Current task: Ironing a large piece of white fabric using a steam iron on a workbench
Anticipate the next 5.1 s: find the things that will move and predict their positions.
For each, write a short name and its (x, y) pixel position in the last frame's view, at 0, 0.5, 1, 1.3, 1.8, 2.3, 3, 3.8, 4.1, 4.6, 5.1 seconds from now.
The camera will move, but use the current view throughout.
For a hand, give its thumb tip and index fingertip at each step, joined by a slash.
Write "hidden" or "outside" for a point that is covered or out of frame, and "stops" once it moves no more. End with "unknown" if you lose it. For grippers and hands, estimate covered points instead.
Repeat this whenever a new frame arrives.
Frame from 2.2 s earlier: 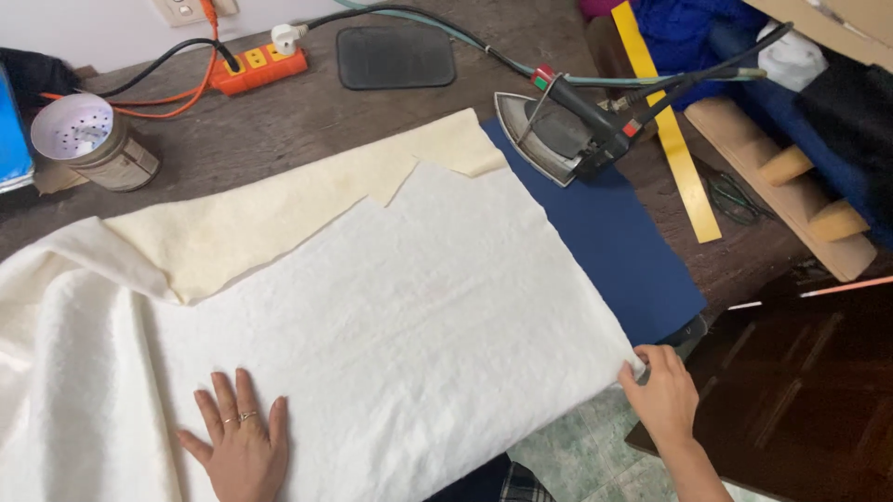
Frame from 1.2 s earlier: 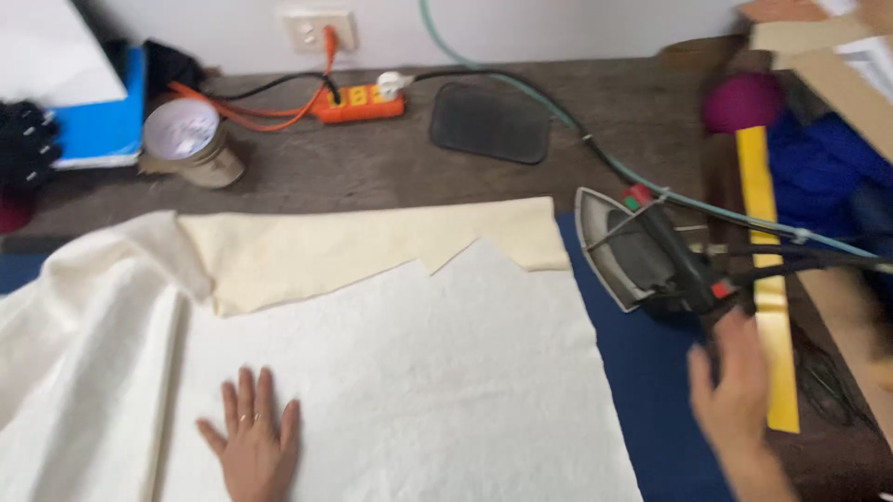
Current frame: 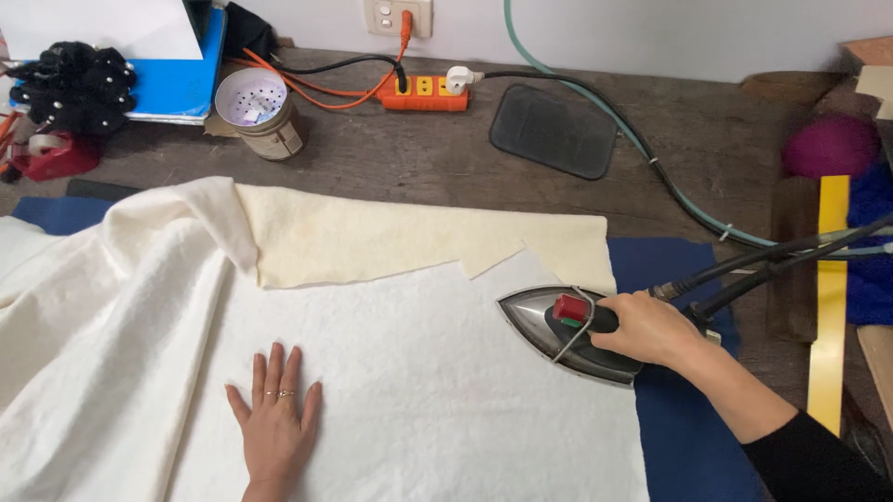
steam iron with black handle: (592, 332) (591, 330) (592, 327) (596, 328) (596, 328) (597, 326) (584, 325) (520, 316) stops
left hand: (316, 389)/(295, 350) (427, 337)/(421, 298) (473, 319)/(464, 278) (476, 318)/(467, 278) (477, 319)/(466, 278) (476, 318)/(466, 276) (467, 324)/(461, 284) (382, 325)/(370, 285) (375, 325)/(364, 290) stops
right hand: (595, 336)/(611, 340) (586, 331)/(600, 302) (588, 326)/(602, 300) (590, 326)/(604, 301) (590, 324)/(603, 301) (589, 327)/(604, 300) (575, 325)/(585, 301) (507, 314)/(516, 300) (504, 316)/(515, 300) (504, 315)/(514, 295) (501, 317)/(512, 290)

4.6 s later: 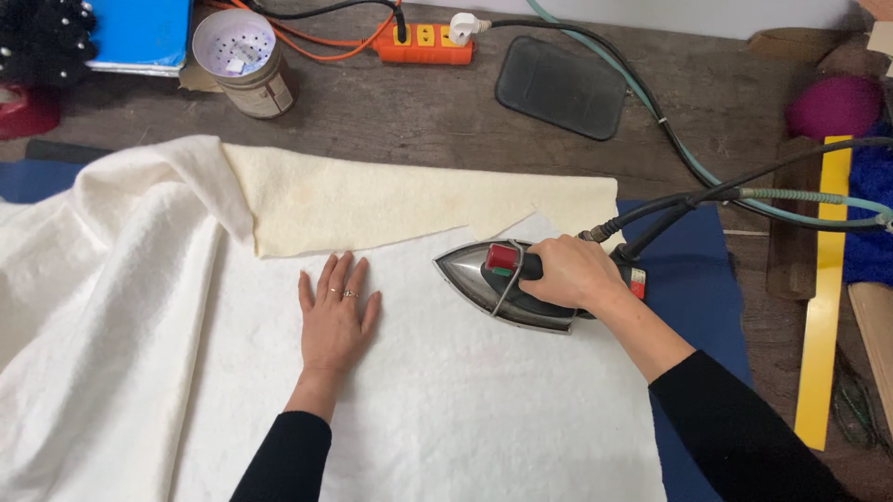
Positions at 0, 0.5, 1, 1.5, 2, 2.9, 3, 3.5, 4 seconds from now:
steam iron with black handle: (527, 283) (527, 284) (442, 281) (423, 275) (419, 271) (338, 275) (344, 274) (504, 278) (624, 290)
left hand: (378, 294)/(365, 262) (381, 292)/(364, 258) (324, 271)/(314, 242) (319, 267)/(308, 240) (316, 263)/(305, 235) (232, 263)/(234, 227) (241, 264)/(241, 232) (281, 269)/(272, 245) (384, 272)/(363, 239)
right hand: (522, 283)/(529, 262) (519, 285)/(528, 257) (426, 276)/(440, 253) (408, 271)/(424, 245) (398, 268)/(413, 242) (320, 268)/(342, 266) (328, 264)/(350, 265) (496, 277)/(514, 270) (632, 279)/(641, 286)

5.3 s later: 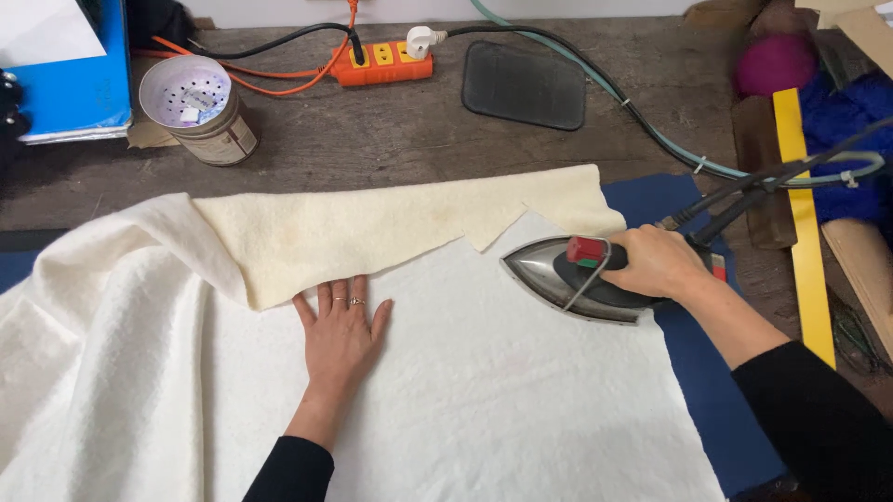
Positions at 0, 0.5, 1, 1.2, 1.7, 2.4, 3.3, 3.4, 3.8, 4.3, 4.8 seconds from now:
steam iron with black handle: (600, 278) (519, 281) (437, 295) (436, 293) (377, 304) (363, 308) (449, 302) (483, 297) (619, 294) (630, 292) (630, 293)
left hand: (386, 304)/(361, 273) (381, 302)/(357, 270) (332, 313)/(308, 283) (300, 322)/(275, 292) (271, 316)/(252, 291) (266, 317)/(247, 290) (268, 320)/(250, 291) (271, 321)/(253, 292) (341, 325)/(298, 296) (425, 338)/(393, 290) (424, 338)/(392, 291)
right hand: (600, 273)/(605, 254) (521, 274)/(528, 256) (427, 288)/(436, 273) (422, 289)/(429, 276) (358, 295)/(377, 296) (334, 304)/(363, 299) (442, 299)/(449, 286) (479, 295)/(484, 278) (625, 288)/(629, 272) (641, 283)/(651, 291) (640, 282)/(646, 290)

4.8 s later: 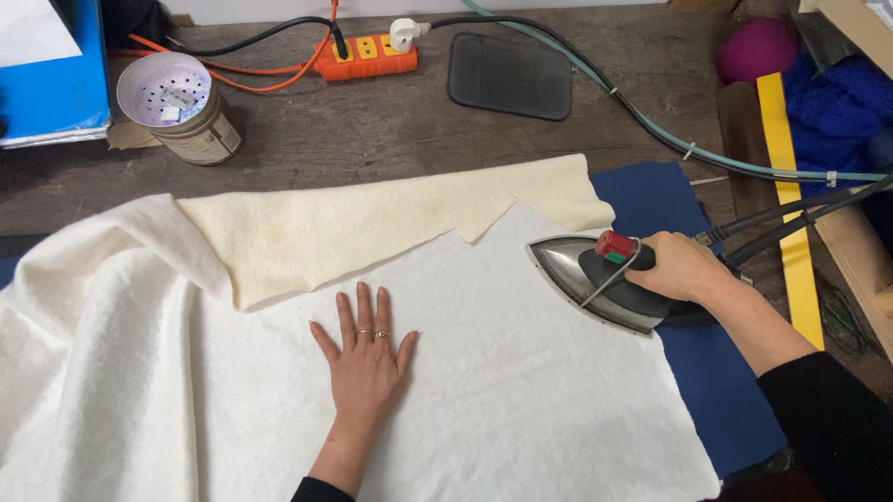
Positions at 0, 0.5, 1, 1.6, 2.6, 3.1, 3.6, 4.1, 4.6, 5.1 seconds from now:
steam iron with black handle: (619, 283) (620, 282) (623, 282) (635, 291) (661, 347) (658, 348) (615, 362) (531, 386) (552, 389) (680, 353)
left hand: (415, 335)/(381, 290) (416, 334)/(381, 288) (417, 335)/(384, 290) (415, 341)/(389, 301) (430, 414)/(401, 374) (430, 414)/(399, 373) (418, 417)/(387, 379) (400, 421)/(370, 387) (403, 419)/(372, 386) (474, 372)/(448, 333)
right hand: (630, 272)/(635, 280) (630, 270)/(632, 269) (632, 272)/(637, 277) (636, 275)/(647, 283) (665, 338)/(680, 347) (664, 339)/(667, 344) (608, 361)/(614, 355) (520, 393)/(525, 383) (531, 390)/(556, 389) (672, 333)/(678, 325)

